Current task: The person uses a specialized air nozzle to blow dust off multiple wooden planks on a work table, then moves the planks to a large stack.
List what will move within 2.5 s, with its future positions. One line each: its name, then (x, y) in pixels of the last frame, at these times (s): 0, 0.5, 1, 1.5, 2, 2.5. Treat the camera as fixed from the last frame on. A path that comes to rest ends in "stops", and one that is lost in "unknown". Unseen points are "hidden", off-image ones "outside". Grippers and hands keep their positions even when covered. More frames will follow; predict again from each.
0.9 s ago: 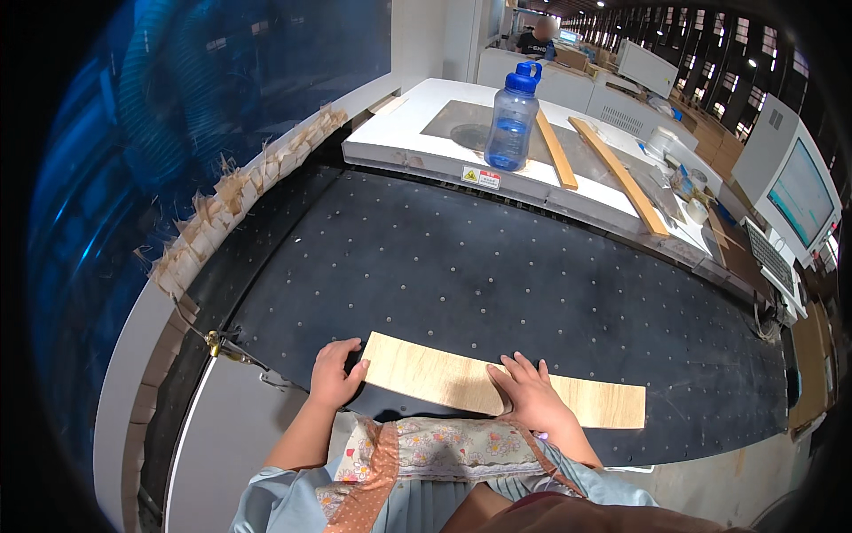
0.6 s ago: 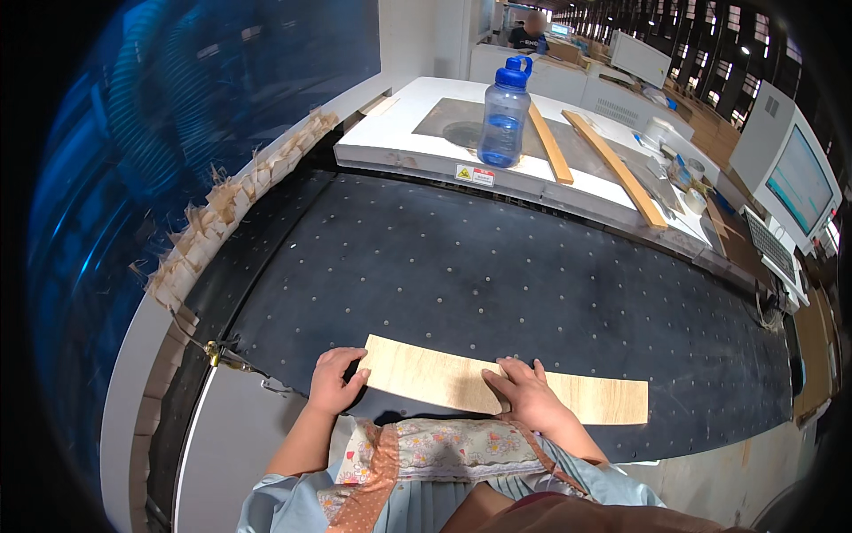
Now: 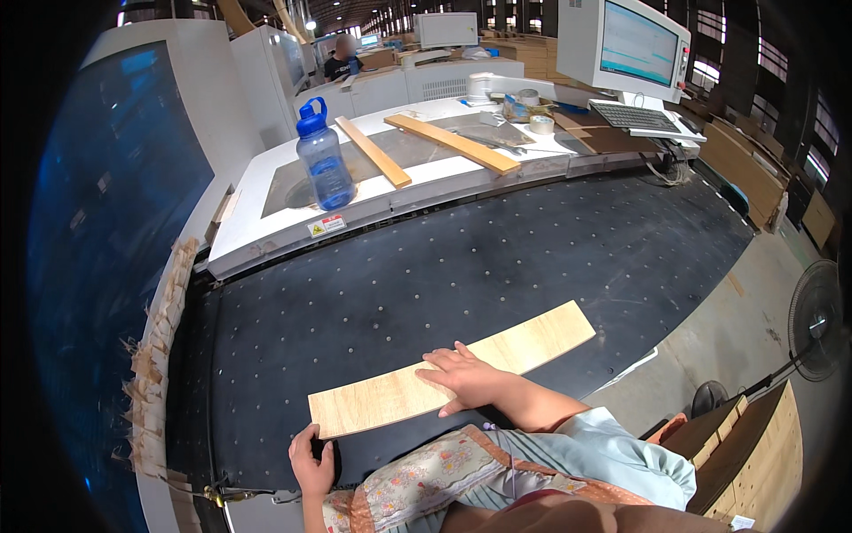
wide pale wooden plank: (457, 373) (449, 379) (441, 380) stops

